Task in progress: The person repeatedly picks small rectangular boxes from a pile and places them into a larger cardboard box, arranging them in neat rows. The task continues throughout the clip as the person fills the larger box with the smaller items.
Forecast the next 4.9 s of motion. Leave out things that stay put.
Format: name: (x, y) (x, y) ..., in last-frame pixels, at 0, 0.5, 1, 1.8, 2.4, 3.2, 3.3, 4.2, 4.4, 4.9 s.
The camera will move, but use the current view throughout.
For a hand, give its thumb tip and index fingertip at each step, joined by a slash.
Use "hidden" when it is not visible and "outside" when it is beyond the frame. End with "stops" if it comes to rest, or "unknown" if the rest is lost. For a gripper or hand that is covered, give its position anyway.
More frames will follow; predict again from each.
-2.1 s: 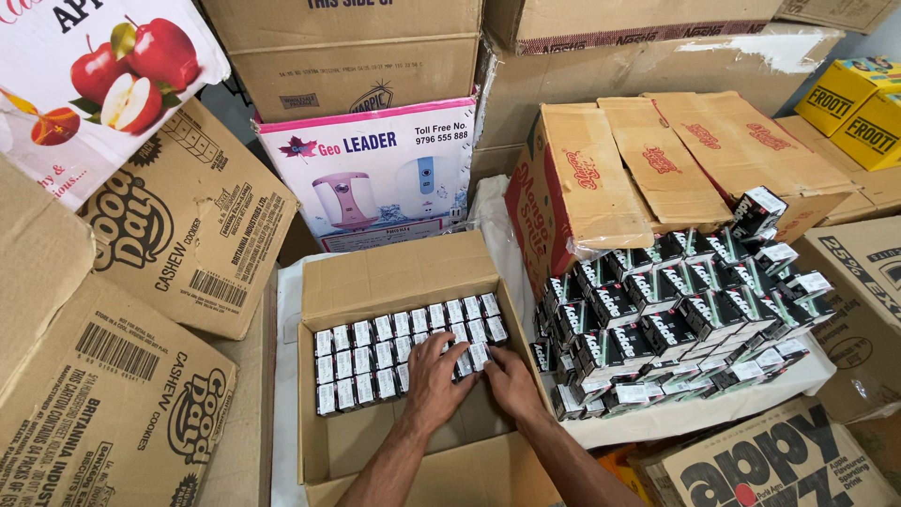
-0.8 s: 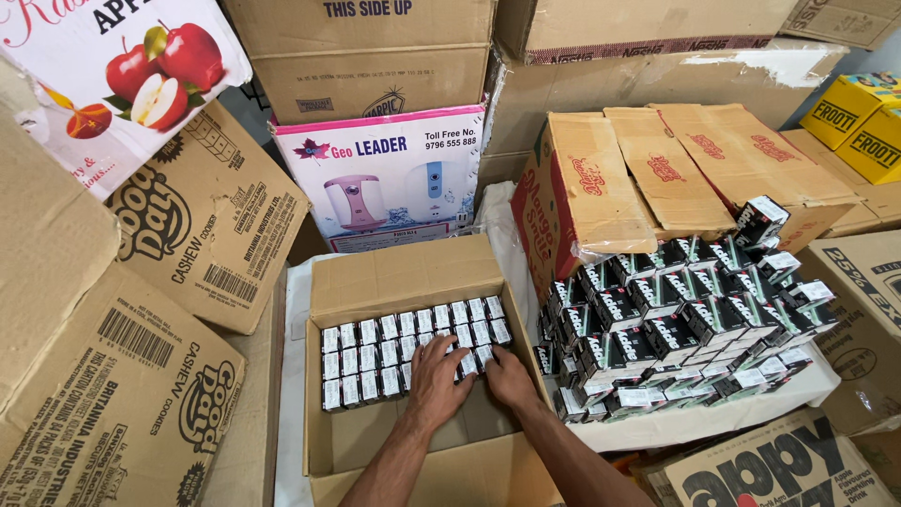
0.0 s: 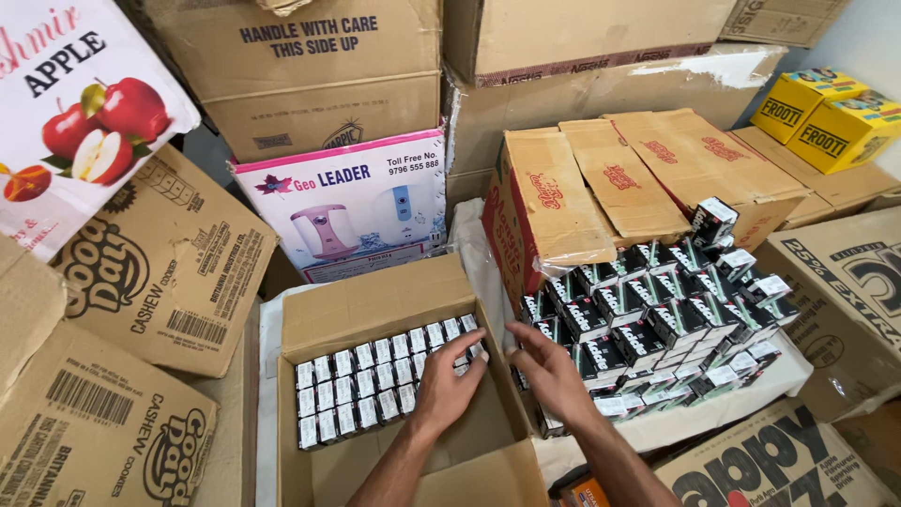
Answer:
small black Appy juice carton: (712, 221) (712, 221) (717, 222) (643, 270) (496, 352) (481, 367) (481, 369) (480, 373) stops
left hand: (483, 353)/(486, 330) (652, 257)/(654, 242) (707, 203)/(700, 216) (631, 272)/(624, 245) (497, 378)/(491, 329) (486, 385)/(473, 357) (484, 387)/(472, 359) (481, 394)/(471, 368) (481, 398)/(470, 368) (483, 384)/(479, 364)
right hand: (509, 350)/(505, 323) (674, 263)/(675, 242) (716, 237)/(740, 209) (673, 270)/(671, 234) (505, 341)/(493, 326) (481, 371)/(477, 351) (482, 372)/(478, 352) (483, 379)/(476, 361) (489, 372)/(473, 361) (483, 375)/(475, 346)

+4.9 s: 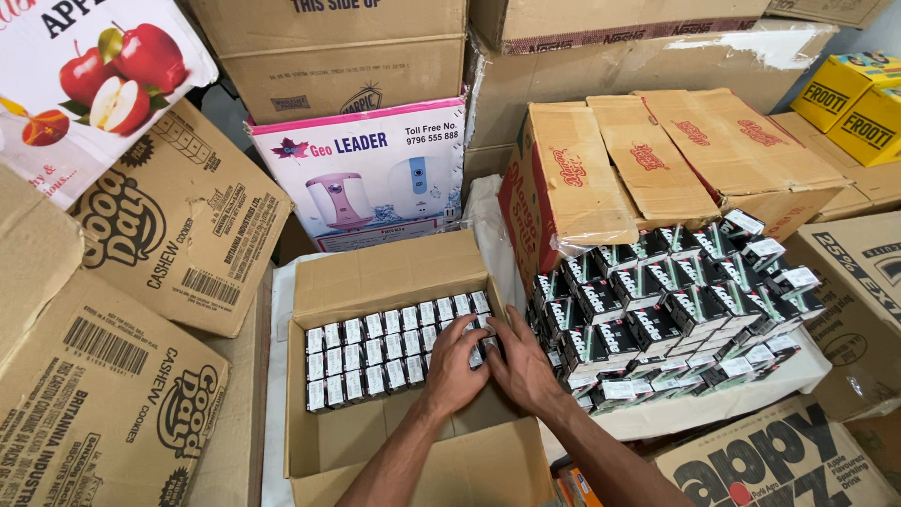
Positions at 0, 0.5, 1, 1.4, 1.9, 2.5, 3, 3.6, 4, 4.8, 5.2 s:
small black Appy juice carton: (636, 286) (636, 286) (636, 286) (636, 286) (609, 306) (409, 359) (324, 413) (318, 428) stops
left hand: (490, 355)/(487, 335) (550, 348)/(553, 323) (620, 320)/(615, 291) (629, 321)/(626, 293) (586, 334)/(598, 282) (394, 386)/(389, 339) (316, 434)/(318, 401) (304, 451)/(301, 417) (305, 442)/(303, 411) (317, 442)/(313, 387) (353, 402)/(353, 355)
right hand: (491, 345)/(485, 317) (581, 341)/(580, 320) (629, 310)/(661, 289) (623, 307)/(660, 287) (606, 338)/(630, 305) (417, 384)/(411, 341) (320, 421)/(331, 398) (319, 434)/(329, 422) (323, 429)/(333, 422) (328, 423)/(341, 424) (358, 388)/(357, 381)

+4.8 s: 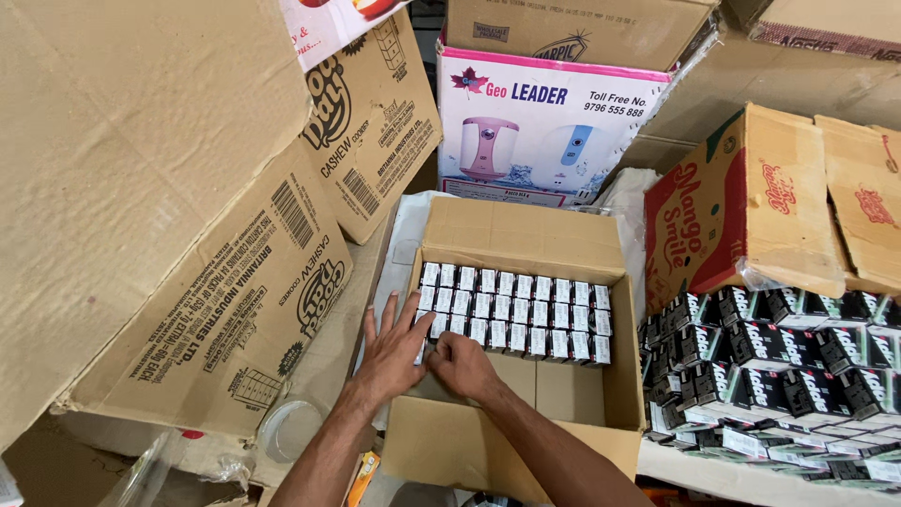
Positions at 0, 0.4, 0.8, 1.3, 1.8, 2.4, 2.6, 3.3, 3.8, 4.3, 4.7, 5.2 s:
small black Appy juice carton: (760, 346) (760, 346) (760, 346) (760, 346) (754, 350) (662, 350) (614, 350) (468, 353) (436, 353) (436, 357) stops
left hand: (421, 368)/(431, 317) (476, 347)/(489, 303) (603, 338)/(619, 302) (747, 385)/(754, 328) (762, 389)/(758, 327) (677, 373)/(678, 318) (625, 372)/(636, 327) (469, 373)/(476, 339) (433, 371)/(442, 338) (431, 372)/(430, 343) (438, 378)/(437, 339) (439, 358)/(445, 309)
right hand: (431, 355)/(442, 360) (486, 336)/(483, 329) (642, 338)/(638, 317) (768, 371)/(829, 345) (773, 375)/(829, 335) (696, 391)/(715, 329) (640, 387)/(641, 330) (488, 359)/(487, 339) (446, 367)/(451, 359) (444, 368)/(454, 381) (448, 367)/(453, 379) (463, 354)/(455, 357)

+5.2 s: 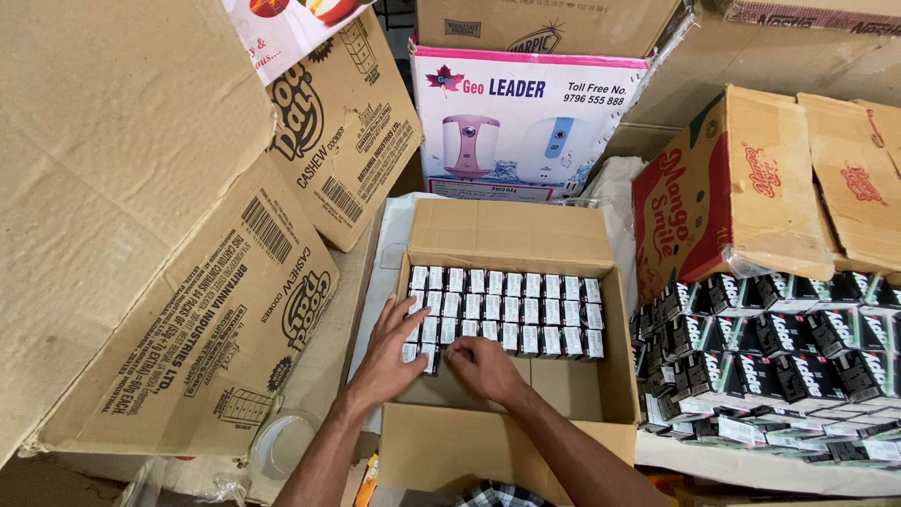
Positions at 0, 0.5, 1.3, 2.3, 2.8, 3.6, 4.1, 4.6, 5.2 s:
small black Appy juice carton: (738, 334) (738, 334) (738, 334) (744, 320) (642, 325) (455, 365) stops
left hand: (427, 360)/(431, 310) (486, 342)/(499, 286) (779, 340)/(761, 305) (794, 337)/(750, 291) (668, 330)/(643, 298) (452, 386)/(462, 348) (443, 374)/(450, 346) (443, 377)/(453, 325) (449, 376)/(454, 328)
right hand: (452, 354)/(445, 357) (538, 338)/(530, 305) (835, 351)/(882, 314) (789, 365)/(805, 338) (653, 347)/(660, 308) (467, 369)/(464, 367) (454, 364)/(465, 383) (453, 366)/(464, 382) (460, 358)/(467, 375)

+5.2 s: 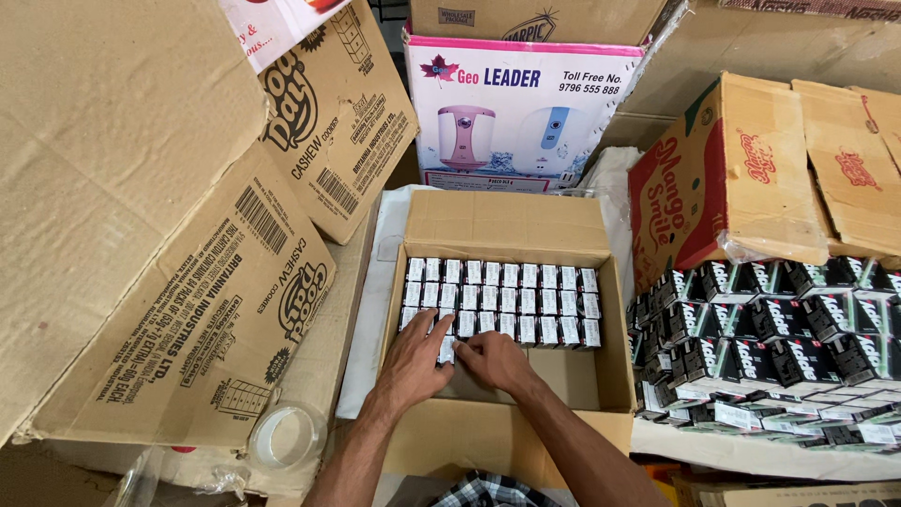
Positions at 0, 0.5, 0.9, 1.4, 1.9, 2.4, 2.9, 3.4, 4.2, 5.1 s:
small black Appy juice carton: (724, 280) (724, 280) (724, 280) (724, 280) (698, 286) (626, 292) (553, 305) (467, 345) stops
left hand: (447, 364)/(452, 316) (465, 337)/(473, 301) (583, 333)/(595, 302) (733, 296)/(707, 268) (732, 290)/(698, 262) (654, 306)/(635, 260) (552, 327)/(546, 275) (464, 367)/(476, 332) (456, 367)/(471, 322) (460, 364)/(475, 323)
right hand: (458, 346)/(465, 364) (504, 329)/(493, 316) (636, 326)/(627, 305) (754, 317)/(781, 287) (742, 315)/(757, 276) (644, 321)/(672, 283) (583, 306)/(571, 284) (487, 348)/(483, 338) (472, 356)/(472, 364) (489, 338)/(484, 347)

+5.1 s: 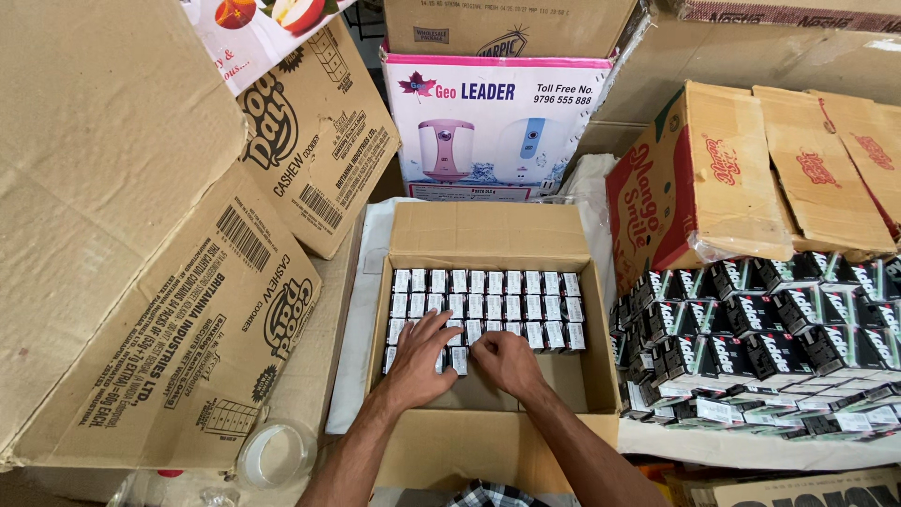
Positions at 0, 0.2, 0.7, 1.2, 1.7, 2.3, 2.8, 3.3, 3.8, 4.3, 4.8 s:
small black Appy juice carton: (681, 358) (681, 358) (681, 358) (681, 358) (685, 359) (650, 362) (557, 337) (477, 358) (484, 359) (476, 360) (474, 360)
left hand: (450, 373)/(464, 331) (447, 364)/(463, 326) (482, 343)/(492, 306) (640, 364)/(643, 359) (704, 360)/(674, 346) (684, 384)/(670, 331) (570, 360)/(574, 316) (481, 376)/(482, 339) (487, 378)/(487, 344) (474, 378)/(471, 344) (476, 371)/(469, 349)
right hand: (479, 346)/(474, 355) (479, 339)/(470, 345) (531, 326)/(520, 319) (691, 367)/(682, 356) (723, 399)/(722, 383) (658, 394)/(689, 369) (576, 366)/(578, 322) (496, 361)/(489, 358) (488, 366)/(513, 382) (477, 367)/(498, 380) (476, 365)/(505, 389)

